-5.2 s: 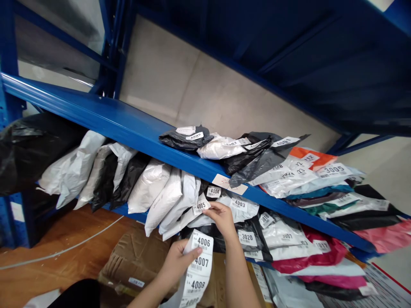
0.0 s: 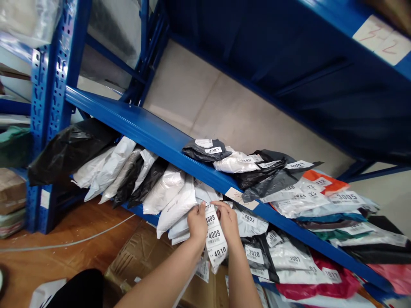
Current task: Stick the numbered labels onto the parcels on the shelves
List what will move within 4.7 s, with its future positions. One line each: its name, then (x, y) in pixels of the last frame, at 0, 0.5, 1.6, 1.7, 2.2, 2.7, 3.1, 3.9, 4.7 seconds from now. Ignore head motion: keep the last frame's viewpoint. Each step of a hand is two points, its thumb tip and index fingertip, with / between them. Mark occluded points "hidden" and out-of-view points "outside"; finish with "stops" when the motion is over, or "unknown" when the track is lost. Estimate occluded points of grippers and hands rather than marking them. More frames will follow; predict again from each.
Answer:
long strip of numbered labels (4006-4011): (215, 236) (211, 234) (185, 237) (182, 239) (178, 238) (166, 251) (162, 213) (168, 200) (153, 216)
white label 4008: (209, 229) (211, 221) (189, 221) (187, 217) (182, 201) (180, 203) hidden hidden hidden
white label 4009: (209, 245) (211, 236) (186, 236) (183, 232) (177, 228) (171, 224) (163, 188) (168, 178) (168, 180)
white label 4010: hidden (210, 250) (182, 247) (180, 247) (178, 226) (167, 242) (165, 202) (169, 191) (159, 202)
white label 4011: hidden hidden hidden (176, 259) (178, 246) (163, 264) (164, 216) hidden (155, 219)
right hand: (216, 204)/(210, 204) (209, 202)/(209, 206) (189, 218)/(191, 215) (188, 218)/(190, 216) (189, 195)/(187, 198) (188, 197)/(187, 188) (173, 185)/(173, 176) (172, 178)/(173, 177) (174, 178)/(170, 172)

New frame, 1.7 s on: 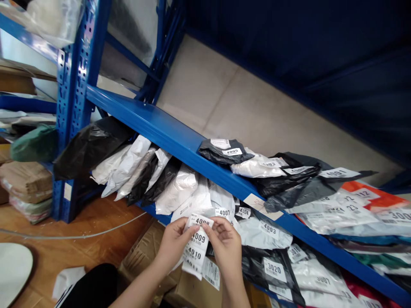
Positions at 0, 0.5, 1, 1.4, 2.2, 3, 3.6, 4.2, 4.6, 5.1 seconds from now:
long strip of numbered labels (4006-4011): (196, 246) (192, 245) (179, 257) (176, 217) (182, 203) (166, 218) (164, 194) stops
white label 4008: (202, 222) (196, 204) (193, 206) hidden hidden hidden hidden hidden hidden hidden
white label 4009: (198, 239) (192, 234) (186, 229) (179, 190) (183, 179) (183, 181) hidden hidden hidden hidden
white label 4010: (194, 254) (191, 231) (181, 247) (179, 204) (182, 192) (173, 204) (168, 178) stops
white label 4011: (191, 267) (192, 252) (176, 271) (178, 220) hidden (168, 221) (167, 190) stops
left hand: (199, 226)/(197, 228) (198, 206)/(197, 212) (181, 228)/(180, 237) (177, 190)/(179, 189) (181, 179)/(181, 181) (165, 205)/(164, 220) (167, 180)/(167, 184) (169, 174)/(168, 176) (167, 175)/(168, 176) (164, 180)/(166, 178)
right hand: (203, 224)/(205, 221) (204, 198)/(201, 201) (203, 200)/(201, 191) (187, 188)/(187, 177) (185, 179)/(186, 178) (188, 179)/(183, 173) (172, 175)/(172, 174) stops

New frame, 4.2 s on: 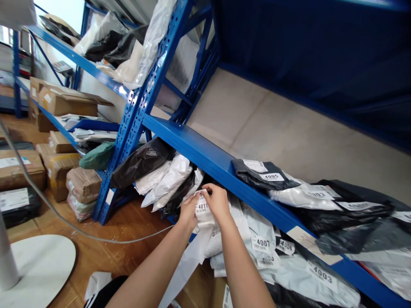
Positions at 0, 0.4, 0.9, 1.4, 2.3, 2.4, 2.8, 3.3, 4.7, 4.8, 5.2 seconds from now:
long strip of numbered labels (4006-4011): (204, 213) (203, 213) (201, 213) (201, 216) (197, 236) (197, 236) (197, 236) (197, 236) (192, 241) (187, 238) (192, 223)
white label 4010: (202, 196) (201, 195) (200, 195) (203, 201) hidden hidden hidden hidden (193, 230) (187, 221) (192, 200)
white label 4011: (202, 207) (202, 207) (201, 208) (202, 214) hidden hidden hidden hidden (193, 241) (188, 240) (195, 212)
left hand: (202, 192)/(200, 193) (199, 192)/(200, 193) (197, 196)/(199, 195) (201, 201)/(203, 200) (188, 197)/(196, 190) (187, 198)/(196, 191) (187, 198)/(193, 195) (187, 200)/(193, 196) (193, 222)/(192, 230) (186, 211)/(186, 225) (192, 209)/(188, 219)
right hand: (204, 191)/(200, 188) (204, 190)/(202, 190) (207, 191)/(203, 190) (211, 204)/(205, 198) (210, 200)/(209, 205) (211, 203)/(213, 211) (212, 220)/(217, 229) (211, 217)/(216, 225) (197, 227)/(197, 226) (193, 218)/(191, 220) (197, 193)/(195, 196)

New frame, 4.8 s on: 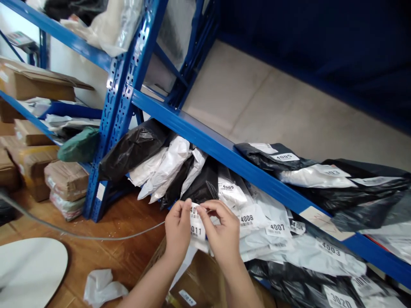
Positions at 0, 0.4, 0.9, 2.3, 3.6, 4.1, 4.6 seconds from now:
long strip of numbered labels (4006-4011): (196, 229) (198, 212) (191, 220) (200, 217) (290, 293) hidden hidden
white label 4010: (194, 211) (196, 188) (201, 184) hidden hidden hidden hidden
white label 4011: (196, 231) (200, 201) (193, 207) (181, 179) hidden hidden hidden
left hand: (192, 200)/(192, 215) (197, 198)/(192, 209) (186, 208)/(185, 217) (206, 194)/(201, 185) (245, 208)/(234, 253) unknown
right hand: (201, 208)/(199, 209) (201, 180)/(199, 183) (201, 180)/(206, 166) (188, 173)/(184, 179) unknown

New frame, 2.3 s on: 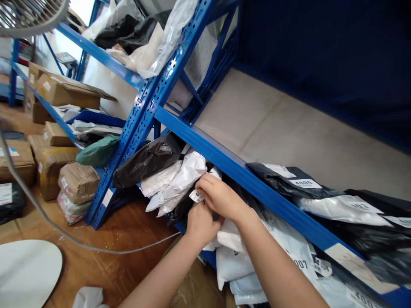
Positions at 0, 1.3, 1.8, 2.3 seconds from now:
long strip of numbered labels (4006-4011): (211, 240) outside hidden hidden
left hand: (218, 214)/(212, 203) (279, 241)/(267, 295) unknown

